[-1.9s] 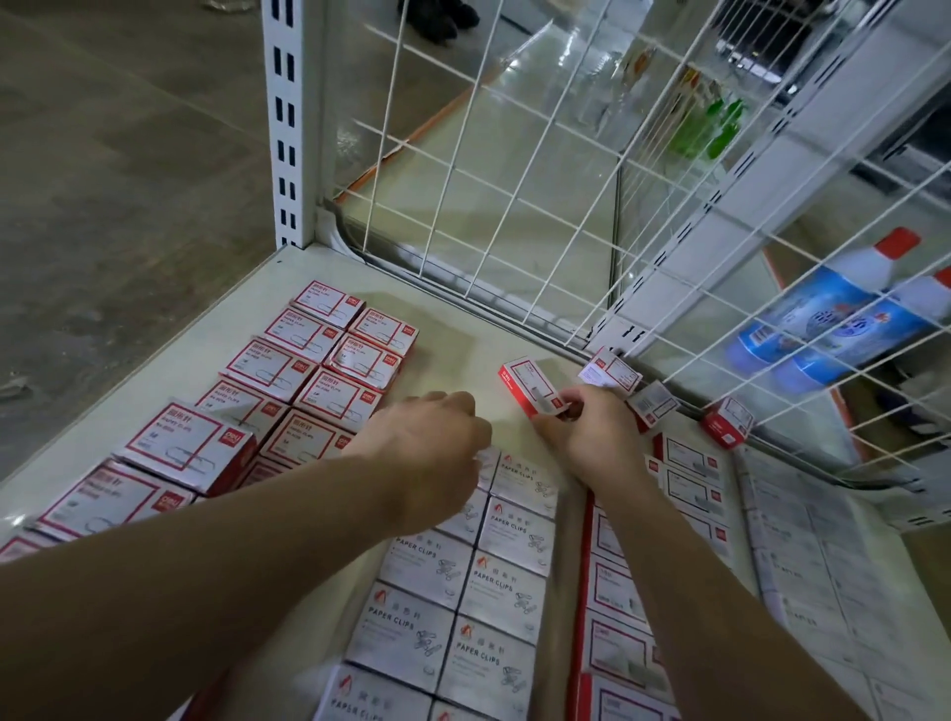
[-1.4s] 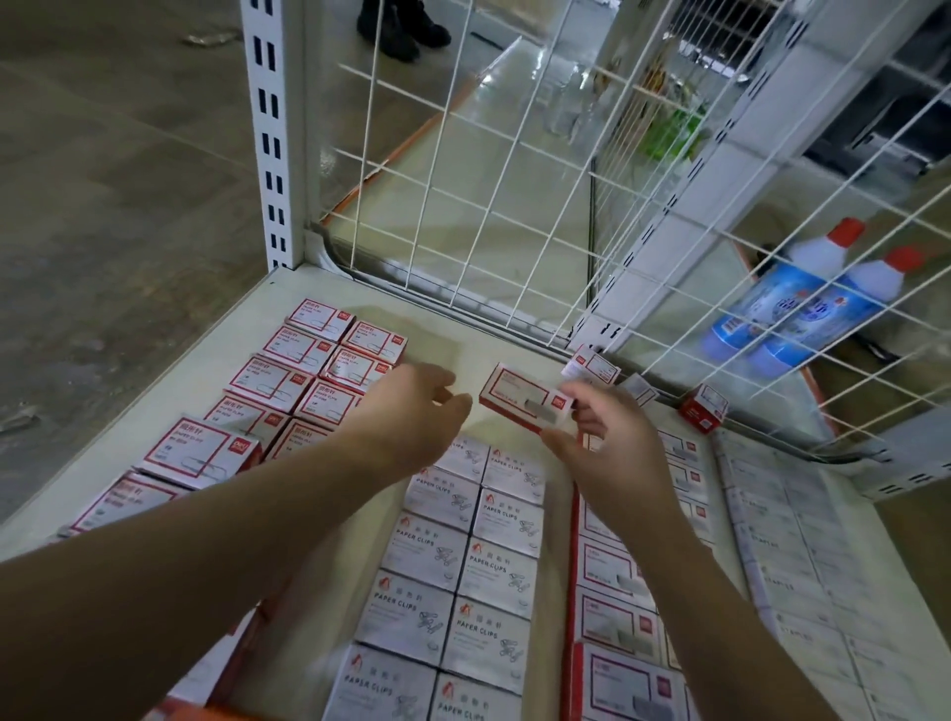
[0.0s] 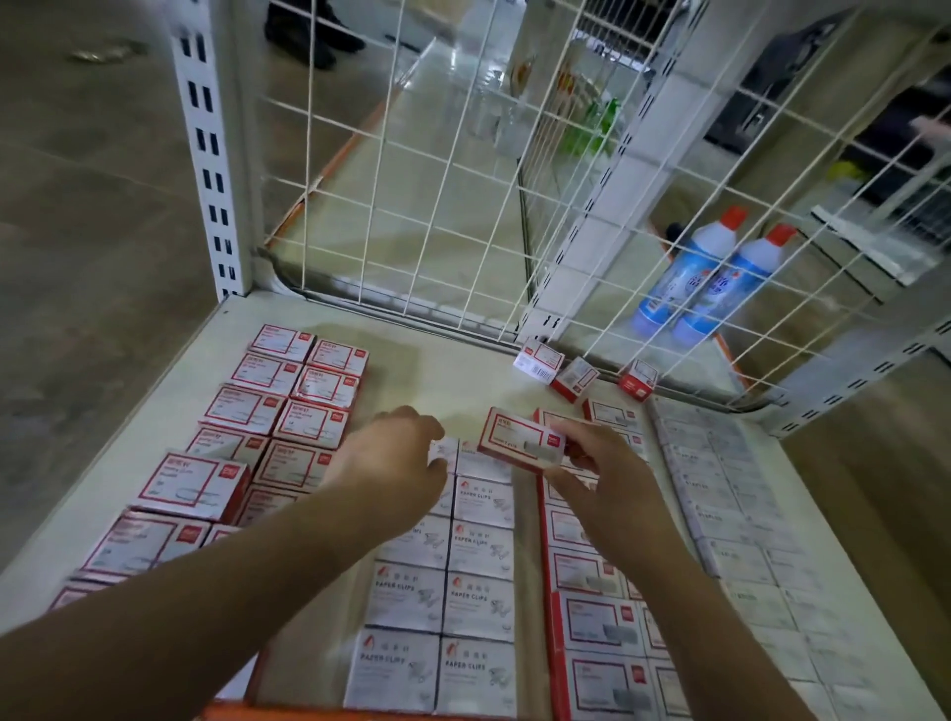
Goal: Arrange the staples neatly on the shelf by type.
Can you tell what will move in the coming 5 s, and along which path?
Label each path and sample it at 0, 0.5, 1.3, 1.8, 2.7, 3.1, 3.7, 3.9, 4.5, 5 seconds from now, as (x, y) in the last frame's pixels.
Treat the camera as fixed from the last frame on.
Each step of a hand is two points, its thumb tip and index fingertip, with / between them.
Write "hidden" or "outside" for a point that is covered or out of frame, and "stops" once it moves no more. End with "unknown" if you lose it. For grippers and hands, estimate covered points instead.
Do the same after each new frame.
red and white staple box: (522, 440) (624, 440) (656, 400) (618, 391) stops
red and white staple box: (575, 378) (575, 378) (575, 378) (575, 378) (575, 378) (575, 378) (578, 372) (584, 393) (604, 432) (600, 424)
left hand: (445, 440)/(448, 407) (500, 451)/(505, 429) (602, 455)/(596, 423) (583, 453)/(581, 434) (570, 436)/(567, 416) (558, 442)/(557, 413) (537, 416)/(535, 391) (547, 412)/(543, 383) (614, 427)/(602, 405) (567, 417)/(578, 439)
right hand: (542, 459)/(542, 409) (639, 451)/(642, 421) (661, 397)/(658, 411) (625, 394)/(622, 402) (609, 385)/(609, 361) (560, 395)/(568, 373) (568, 388)/(576, 369) (579, 410)/(582, 371) (610, 438)/(602, 400) (608, 460)/(611, 403)

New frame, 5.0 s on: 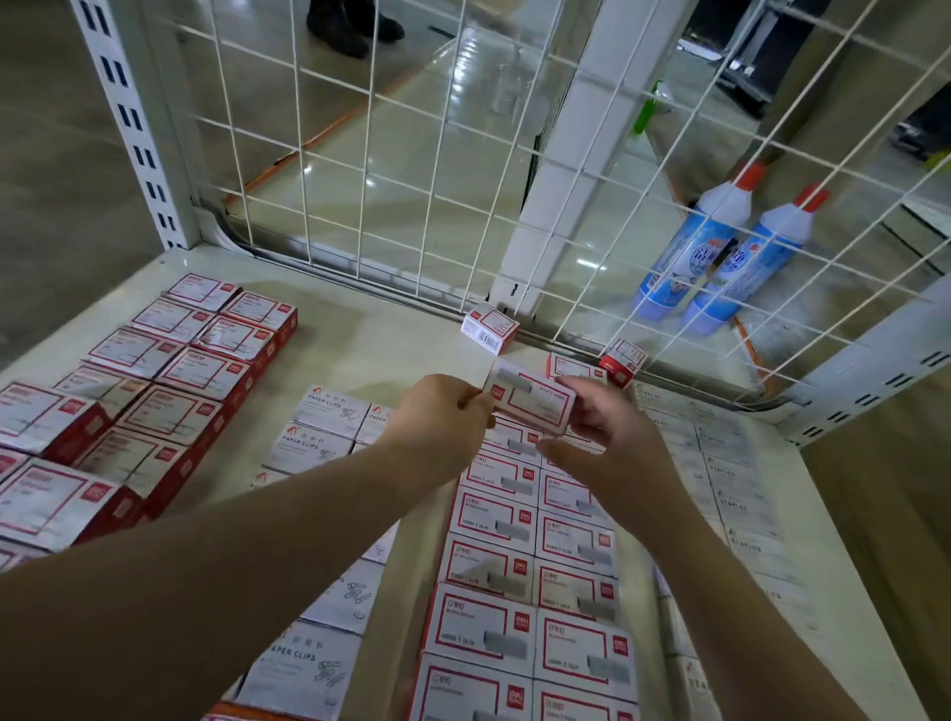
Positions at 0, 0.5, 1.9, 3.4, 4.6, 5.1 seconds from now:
red and white staple box: (529, 397) (525, 422) (533, 401) (525, 407) (515, 371) (515, 373)
left hand: (488, 385)/(498, 411) (497, 390)/(502, 383) (513, 389)/(517, 366) (486, 408)/(488, 396) (499, 420)/(504, 398) (488, 385)/(496, 363)
right hand: (533, 439)/(548, 375) (540, 442)/(535, 385) (544, 400)/(527, 387) (548, 423)/(543, 376) (540, 390)/(529, 378) (552, 383)/(541, 351)

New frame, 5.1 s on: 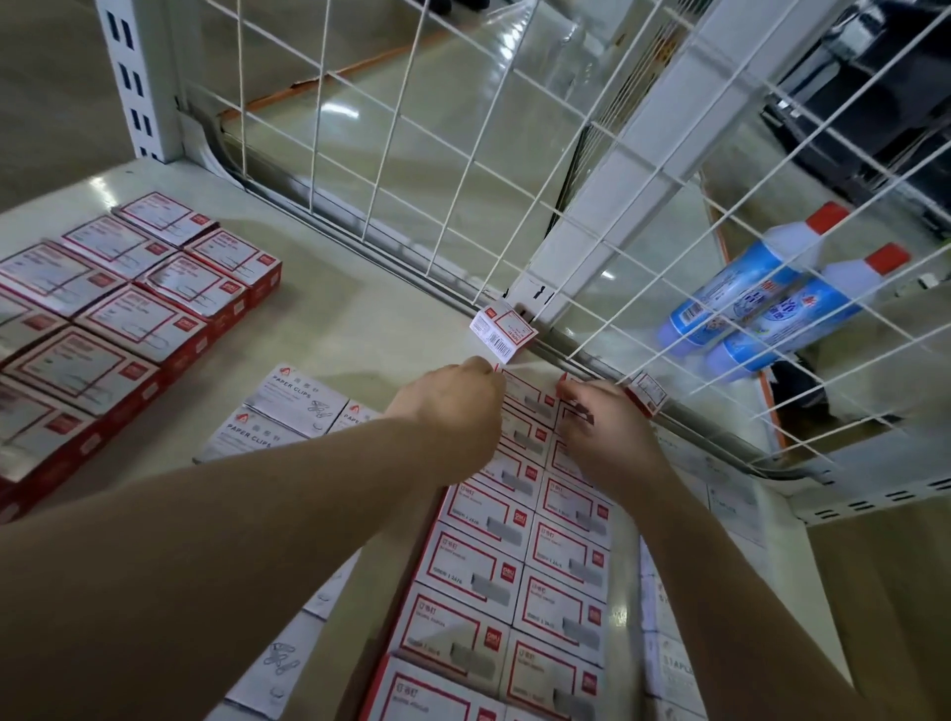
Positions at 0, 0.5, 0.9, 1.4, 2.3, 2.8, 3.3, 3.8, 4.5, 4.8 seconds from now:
small red and white paper clip box: (645, 392) (645, 392) (645, 392) (637, 398) (640, 397) (666, 401) (631, 454) (504, 499) (493, 480) (497, 459)
left hand: (492, 400)/(505, 374) (491, 416)/(501, 386) (514, 427)/(537, 384) (528, 441)/(540, 395) (573, 447)/(585, 408) (562, 452)/(580, 406) (541, 445)/(540, 426) (493, 458)/(511, 458) (490, 420)/(487, 450) (478, 402)/(478, 433)
right hand: (564, 410)/(557, 369) (569, 412)/(555, 378) (582, 409)/(583, 379) (632, 408)/(621, 413) (641, 409)/(638, 394) (664, 415)/(674, 393) (622, 465)/(630, 452) (506, 558)/(516, 465) (498, 533)/(529, 463) (474, 514)/(515, 462)

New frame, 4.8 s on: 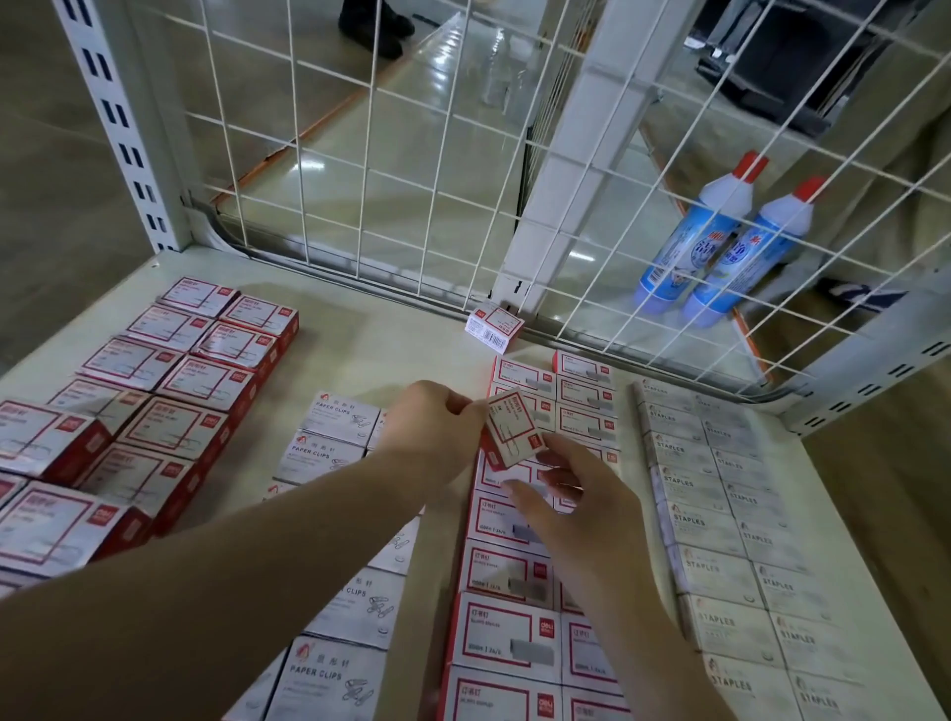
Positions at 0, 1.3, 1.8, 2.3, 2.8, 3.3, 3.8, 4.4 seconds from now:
small red and white paper clip box: (511, 430) (511, 425) (492, 411) (373, 335) (282, 268) (261, 276) (212, 265) (201, 265)
left hand: (485, 387)/(491, 412) (485, 433)/(493, 420) (465, 416)/(467, 389) (266, 333)/(266, 301) (231, 311)/(250, 282) stops
right hand: (502, 476)/(526, 428) (518, 457)/(533, 393) (504, 447)/(519, 379) (391, 364)/(399, 341) (316, 296)/(322, 267) (291, 292)/(306, 273) (250, 272)/(256, 256) (241, 275)/(240, 257)

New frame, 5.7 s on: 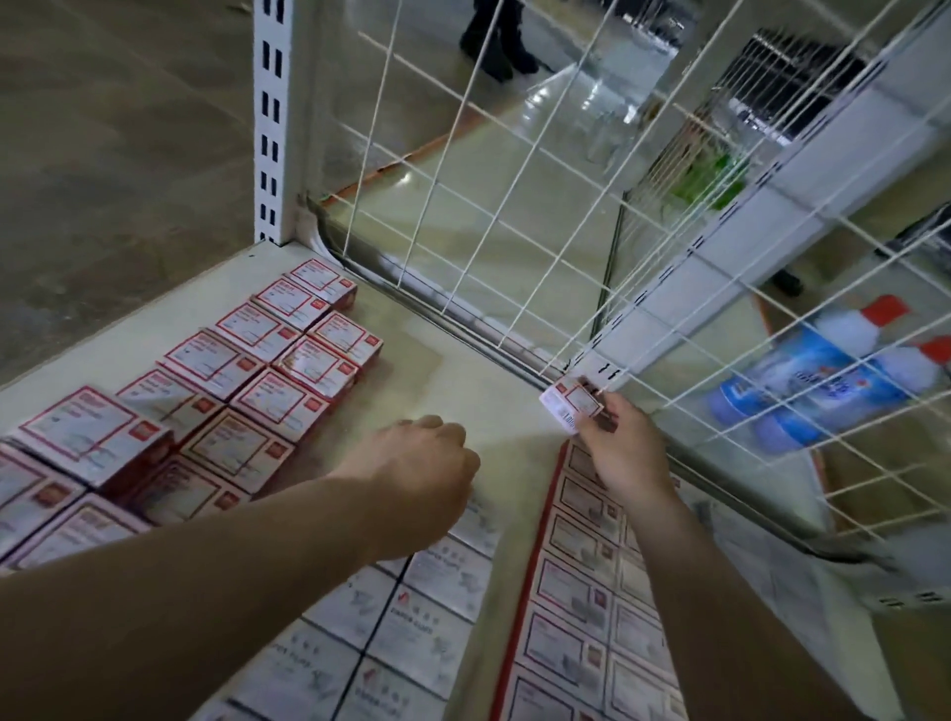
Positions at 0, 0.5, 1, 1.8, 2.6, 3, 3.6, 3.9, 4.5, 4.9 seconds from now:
small red and white paper clip box: (572, 401) (586, 391) (596, 465) (553, 517) (558, 535) (545, 506) (552, 501) (552, 502) (500, 463) (451, 364)
left hand: (471, 461)/(458, 467) (475, 455)/(476, 438) (505, 444)/(501, 413) (534, 491)/(529, 485) (552, 485)/(556, 443) (519, 466)/(520, 482) (515, 504)/(530, 483) (516, 503)/(530, 479) (410, 403)/(410, 379) (326, 343)/(341, 307)
right hand: (576, 412)/(587, 393) (590, 405)/(605, 380) (603, 489)/(605, 450) (569, 546)/(607, 471) (576, 529)/(564, 510) (548, 521)/(551, 483) (560, 534)/(589, 469) (558, 542)/(580, 473) (510, 482)/(511, 476) (461, 376)/(464, 368)

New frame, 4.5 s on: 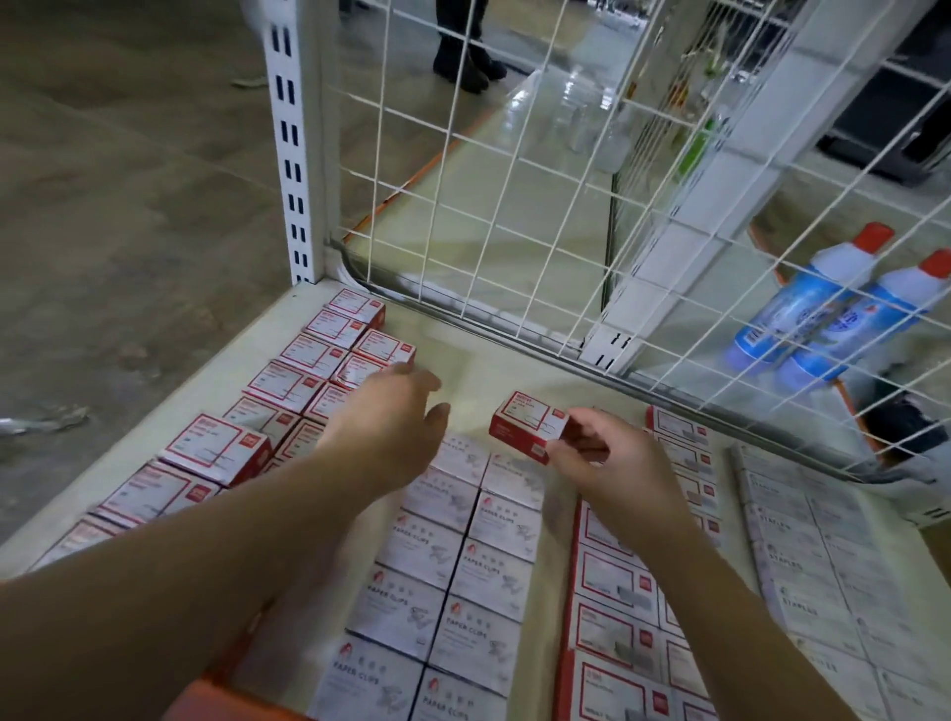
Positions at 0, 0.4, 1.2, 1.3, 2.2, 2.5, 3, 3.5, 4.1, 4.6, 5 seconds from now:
small red and white paper clip box: (530, 425) (471, 352) (407, 325) (399, 321) (393, 320) (390, 319) (384, 319) (385, 318) (381, 318) (378, 317) (397, 327)
left hand: (447, 390)/(444, 373) (370, 354)/(375, 324) (377, 347)/(393, 320) (377, 346)/(393, 320) (349, 328)/(342, 301) (350, 325)/(346, 296) (361, 318)/(380, 296) (362, 320)/(386, 290) (359, 317)/(380, 286) (352, 303)/(367, 285) (384, 331)/(405, 312)
right hand: (542, 441)/(541, 434) (486, 364)/(488, 357) (427, 326)/(424, 312) (417, 324)/(416, 312) (417, 323)/(406, 305) (413, 323)/(406, 304) (397, 335)/(411, 309) (401, 332)/(410, 310) (391, 334)/(405, 310) (391, 328)/(404, 299) (468, 343)/(471, 318)

